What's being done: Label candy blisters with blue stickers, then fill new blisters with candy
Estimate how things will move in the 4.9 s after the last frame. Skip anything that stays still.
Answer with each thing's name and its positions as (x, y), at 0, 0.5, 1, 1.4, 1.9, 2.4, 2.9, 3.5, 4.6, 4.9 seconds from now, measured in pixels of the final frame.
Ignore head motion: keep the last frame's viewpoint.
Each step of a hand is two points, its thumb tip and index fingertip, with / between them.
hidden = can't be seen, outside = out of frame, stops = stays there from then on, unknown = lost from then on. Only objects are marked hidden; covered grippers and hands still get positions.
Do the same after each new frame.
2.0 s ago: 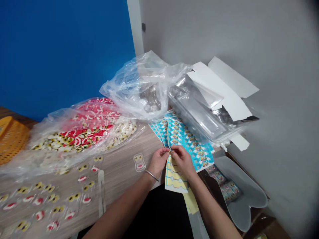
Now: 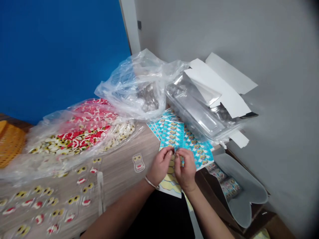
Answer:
blue and yellow sticker sheet: (172, 150) (161, 154) (161, 156) (167, 154) stops
clear candy blister: (138, 163) (138, 163) (138, 163) (138, 163) (138, 163) (138, 163) (138, 163) (138, 165) (106, 206) (110, 200)
blue label sticker: (174, 151) (157, 158) (152, 155) (133, 170) (134, 172) (132, 173) (133, 164) (134, 163) (99, 210) (97, 208)
left hand: (171, 152)/(176, 150) (156, 149)/(157, 153) (146, 148)/(144, 156) (124, 168)/(125, 172) (125, 172)/(126, 177) (128, 171)/(131, 172) (129, 161)/(127, 156) (130, 162)/(128, 158) (99, 212)/(103, 211) (95, 213)/(103, 207)
right hand: (178, 157)/(176, 153) (158, 170)/(157, 170) (173, 151)/(169, 146) (143, 176)/(144, 162) (137, 172)/(139, 162) (138, 171)/(142, 165) (140, 161)/(141, 155) (140, 162)/(140, 157) (111, 200)/(117, 195) (105, 202)/(117, 198)

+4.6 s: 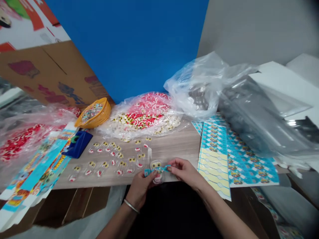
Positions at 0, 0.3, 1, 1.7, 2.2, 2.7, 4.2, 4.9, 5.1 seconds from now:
clear candy blister: (157, 172) (169, 167) (173, 155) (174, 158) (153, 153) hidden hidden hidden hidden
blue label sticker: (158, 171) (167, 165) (170, 155) (173, 159) (153, 152) hidden hidden hidden hidden
blue label sticker: hidden hidden hidden hidden hidden hidden (217, 144) (198, 148) (152, 147)
left hand: (159, 171)/(158, 173) (169, 167)/(168, 167) (174, 155)/(169, 151) (176, 159)/(176, 156) (155, 151)/(155, 151) (96, 99)/(92, 99) (208, 149)/(209, 143) (195, 152)/(196, 155) (150, 152)/(150, 155)
right hand: (168, 167)/(169, 167) (176, 162)/(177, 166) (180, 152)/(176, 153) (177, 156)/(175, 158) (158, 156)/(158, 157) (206, 146)/(205, 149) (221, 142)/(218, 146) (192, 165)/(189, 159) (163, 173)/(156, 164)

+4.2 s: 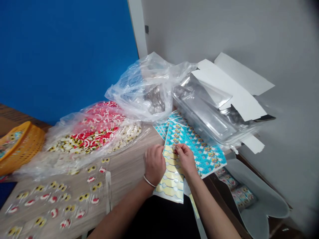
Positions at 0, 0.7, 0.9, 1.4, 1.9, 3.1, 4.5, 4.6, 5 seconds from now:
clear candy blister: (96, 193) (96, 193) (97, 194) (98, 198) (108, 195) (120, 190) (103, 208) (105, 206) (113, 189)
blue label sticker: (174, 147) (150, 164) (97, 180) (21, 219) (111, 195) (120, 185) (100, 203) (103, 202) (110, 190)
left hand: (167, 156)/(167, 149) (144, 172)/(148, 174) (92, 190)/(96, 192) (16, 232)/(21, 231) (101, 200)/(104, 206) (117, 185)/(112, 184) (99, 206)/(106, 209) (103, 205)/(110, 206) (112, 190)/(116, 182)
right hand: (176, 145)/(176, 149) (149, 184)/(141, 181) (116, 208)/(104, 202) (95, 211)/(95, 192) (128, 176)/(125, 172) (128, 187)/(126, 179) (103, 203)/(115, 201) (104, 202)/(115, 200) (118, 183)/(121, 182)

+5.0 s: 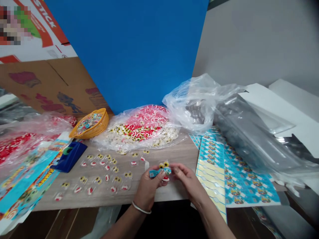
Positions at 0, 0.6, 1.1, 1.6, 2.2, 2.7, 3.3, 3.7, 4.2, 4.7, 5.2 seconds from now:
blue and yellow sticker sheet: (211, 171) (211, 171) (211, 171) (211, 171) (213, 174) (212, 178) (208, 171) (208, 175) stops
clear candy blister: (164, 172) (167, 176) (146, 164) hidden hidden hidden hidden hidden hidden hidden hidden
clear candy blister: (145, 155) (145, 155) (145, 155) (145, 155) (145, 155) (145, 155) (145, 155) (145, 155) (141, 156) (149, 166) (153, 169)
blue label sticker: (162, 172) (167, 176) (147, 162) hidden hidden hidden hidden hidden hidden hidden hidden
blue label sticker: hidden hidden hidden hidden hidden (212, 159) (247, 160) (160, 155) (109, 158) (131, 161) (141, 169)
left hand: (167, 172)/(164, 168) (168, 175)/(169, 175) (143, 159)/(143, 161) unknown
right hand: (172, 168)/(169, 170) (170, 174)/(169, 178) (153, 172)/(152, 169) (206, 160)/(203, 161) (210, 160)/(208, 156) (214, 157)/(212, 159) (250, 162)/(250, 161) (164, 172)/(157, 167) (140, 161)/(140, 154) (149, 175)/(150, 163) (153, 174)/(153, 161)

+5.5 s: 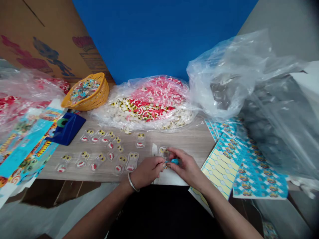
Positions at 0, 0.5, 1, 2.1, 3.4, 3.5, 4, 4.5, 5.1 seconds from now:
clear candy blister: (164, 155) (164, 155) (164, 156) (148, 181) (187, 163) (186, 165) (174, 161) hidden hidden
blue label sticker: (167, 161) (165, 157) (164, 155) (149, 179) (184, 163) (183, 164) (174, 160) hidden hidden
left hand: (165, 164)/(164, 173) (162, 156)/(161, 155) (160, 155)/(159, 154) (148, 182)/(147, 182) (178, 162)/(170, 158) (177, 163)/(170, 160) (173, 162)/(172, 160) unknown
right hand: (169, 164)/(168, 150) (171, 156)/(173, 153) (170, 155)/(169, 150) (158, 177)/(158, 171) (192, 163)/(186, 163) (191, 166)/(185, 165) (176, 161)/(172, 160) (192, 152)/(188, 151) (233, 161)/(228, 157)

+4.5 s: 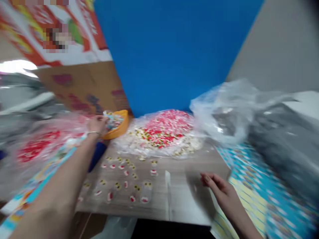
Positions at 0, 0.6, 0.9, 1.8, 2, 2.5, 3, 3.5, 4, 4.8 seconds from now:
blue and yellow sticker sheet: (244, 202) (239, 203) (238, 210) (220, 190) (220, 183) (230, 210) stops
clear candy blister: (146, 193) (146, 193) (146, 193) (146, 193) (146, 193) (146, 195) (147, 197) (157, 199) (157, 199) (158, 206)
blue label sticker: hidden hidden (240, 177) (251, 175) (307, 183) (155, 174) (110, 186) (159, 206) (159, 203) (158, 204)
right hand: (204, 177)/(200, 177) (251, 190)/(246, 185) (243, 180)/(236, 175) (264, 175)/(261, 178) (309, 189)/(304, 186) (163, 212)/(157, 195) (147, 209)/(144, 189) (169, 198)/(166, 191) (163, 201)/(166, 201) (166, 204)/(162, 196)

